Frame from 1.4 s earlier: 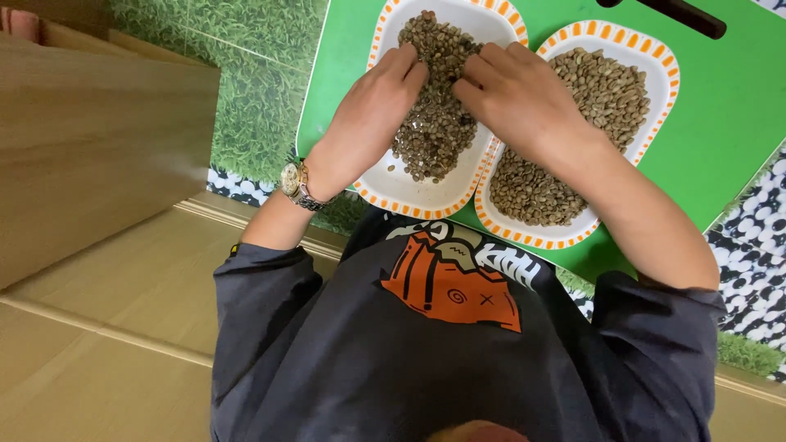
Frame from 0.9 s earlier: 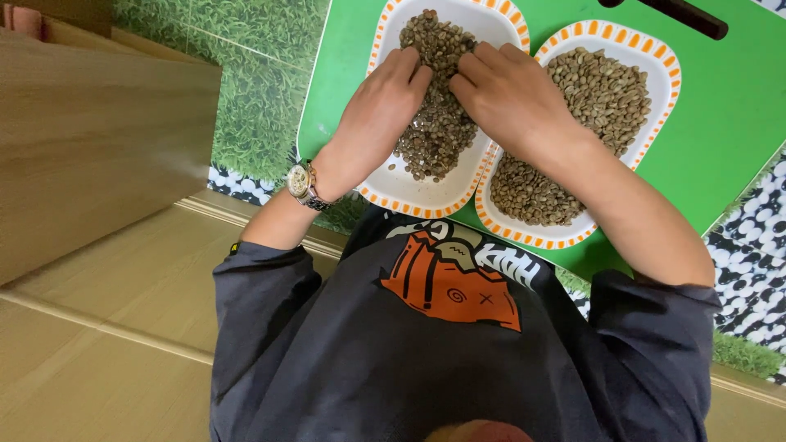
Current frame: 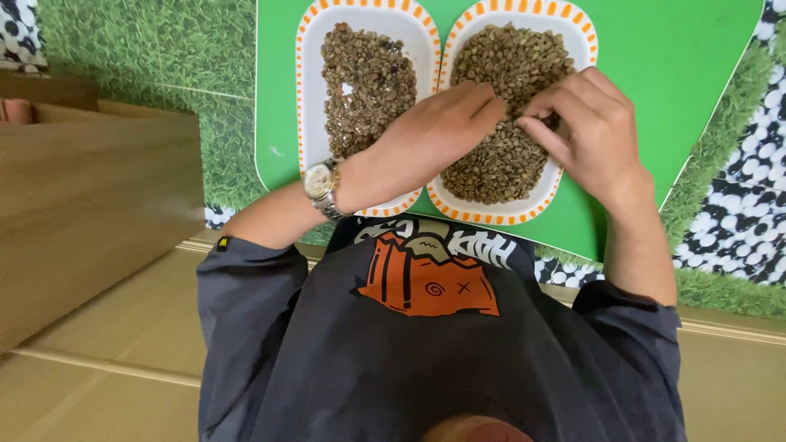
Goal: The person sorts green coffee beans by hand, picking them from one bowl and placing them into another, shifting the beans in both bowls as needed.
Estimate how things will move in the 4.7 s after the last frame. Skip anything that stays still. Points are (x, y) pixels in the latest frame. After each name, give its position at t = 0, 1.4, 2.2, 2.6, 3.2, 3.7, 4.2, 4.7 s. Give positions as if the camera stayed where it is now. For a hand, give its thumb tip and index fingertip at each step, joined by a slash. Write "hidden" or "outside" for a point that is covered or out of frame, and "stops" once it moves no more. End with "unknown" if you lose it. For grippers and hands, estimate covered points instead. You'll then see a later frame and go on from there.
darker mixed green coffee beans: (367, 92) (378, 104) (387, 114) (391, 118) (376, 109) (376, 109) (376, 109) (387, 115)
lighter green coffee beans: (507, 113) (508, 115) (513, 128) (517, 134) (514, 132) stops
left hand: (473, 131)/(490, 117) (365, 97)/(365, 81) (368, 98)/(372, 93) (361, 104)/(374, 93) (480, 132)/(494, 123) (476, 149)/(515, 138) (442, 96)/(438, 84) (385, 77)/(394, 55)
right hand: (522, 115)/(533, 110) (486, 121)/(494, 111) (488, 125)/(496, 113) (489, 127)/(500, 118) (507, 115)/(506, 111) (522, 104)/(518, 102) (505, 113)/(510, 106) (502, 118)/(505, 111)

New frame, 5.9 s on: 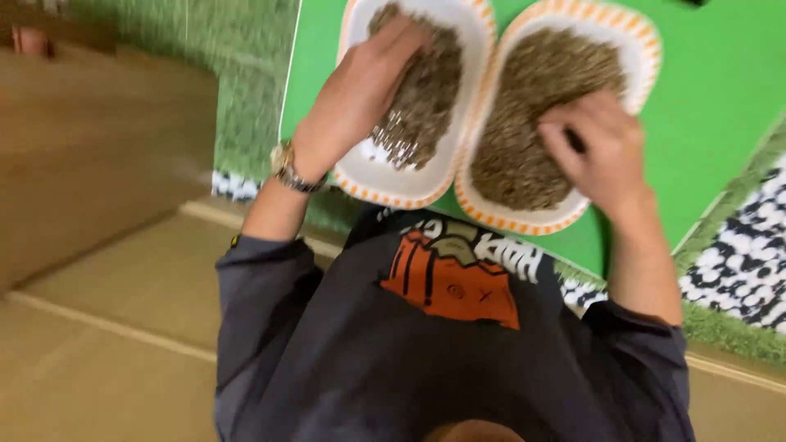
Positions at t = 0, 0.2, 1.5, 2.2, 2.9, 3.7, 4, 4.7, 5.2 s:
darker mixed green coffee beans: (418, 88) (415, 91) (416, 94) (414, 90) (413, 73) (406, 77) (406, 77) (409, 81) (411, 83)
left hand: (414, 68)/(431, 45) (394, 75)/(412, 51) (407, 72)/(412, 57) (404, 75)/(396, 74) (428, 125)/(431, 125) (526, 174)/(534, 162) (455, 138)/(457, 126) (389, 103)/(387, 77) (395, 90)/(387, 72)
right hand: (545, 118)/(549, 121) (541, 124)/(547, 125) (431, 71)/(431, 54) (464, 97)/(475, 93) (436, 122)/(452, 116) (537, 169)/(543, 170) (525, 169)/(531, 169) (501, 174)/(506, 169) (501, 174)/(507, 169)

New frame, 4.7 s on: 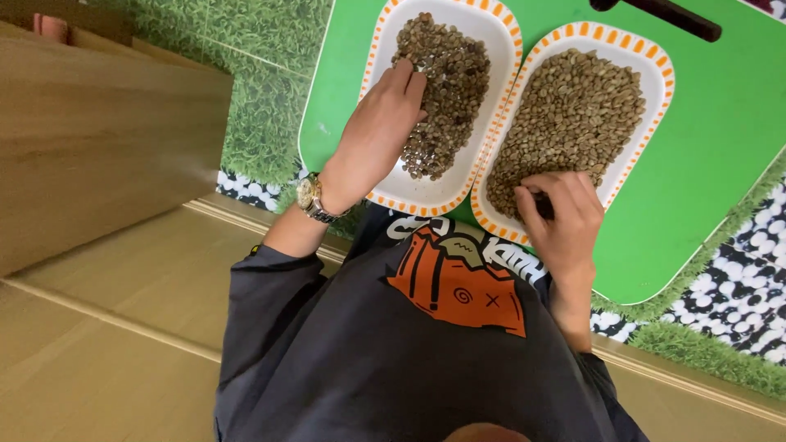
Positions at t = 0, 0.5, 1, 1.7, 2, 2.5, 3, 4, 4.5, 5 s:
darker mixed green coffee beans: (440, 93) (442, 96) (442, 95) (454, 106) stops
left hand: (418, 113)/(420, 88) (426, 101)/(420, 84) (414, 98)/(427, 86) (420, 93)/(434, 94) (429, 96)/(434, 98) (449, 118)/(455, 124) (537, 188)/(551, 188) (512, 179)/(521, 165) (440, 164)/(428, 139) (449, 142)/(445, 126)
right hand: (521, 188)/(526, 183) (521, 187)/(527, 183) (518, 186)/(524, 180) (523, 178)/(526, 175) (528, 180)/(530, 177) (529, 180)/(533, 176) (544, 178)/(544, 168) (525, 185)/(536, 177) (531, 182)/(536, 182) (534, 182)/(537, 180)

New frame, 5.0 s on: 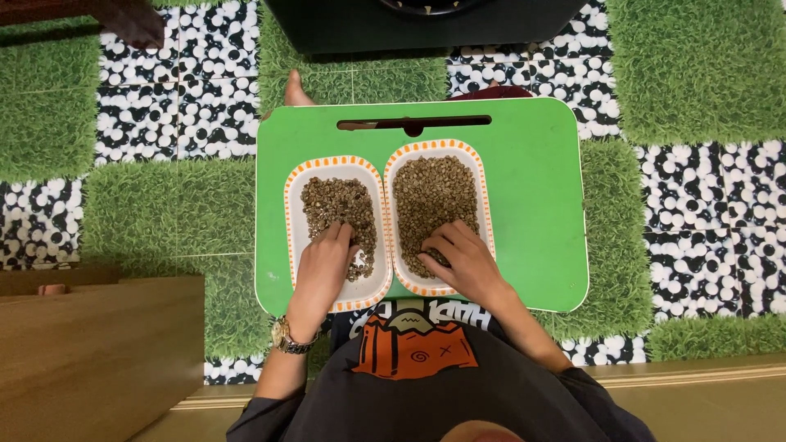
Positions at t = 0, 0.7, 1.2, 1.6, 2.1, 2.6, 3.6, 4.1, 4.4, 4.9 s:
darker mixed green coffee beans: (340, 223) (341, 224) (341, 224) (337, 224) (335, 225) (333, 225) (325, 237) stops
left hand: (357, 248)/(351, 239) (360, 249)/(355, 242) (354, 245)/(350, 239) (345, 247)/(346, 238) (335, 248)/(341, 240) (333, 247)/(339, 239) (339, 219)/(344, 232) (381, 104)/(368, 99) (393, 105)/(370, 106) (394, 104)/(372, 108)

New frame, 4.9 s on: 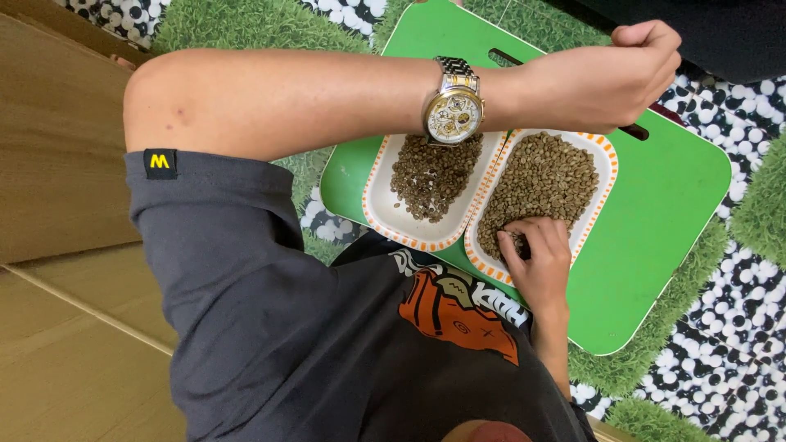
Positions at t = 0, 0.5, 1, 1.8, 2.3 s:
darker mixed green coffee beans: (434, 168) (434, 168) (443, 165) (444, 156) (440, 157)
left hand: (626, 63)/(595, 54) (496, 90)/(496, 91) (451, 120)/(460, 118) (481, 157)/(485, 154) (507, 196)/(518, 192)
right hand: (501, 233)/(510, 228) (504, 234)/(512, 228) (506, 232)/(513, 227) (507, 231)/(514, 228) (521, 235)/(535, 227)

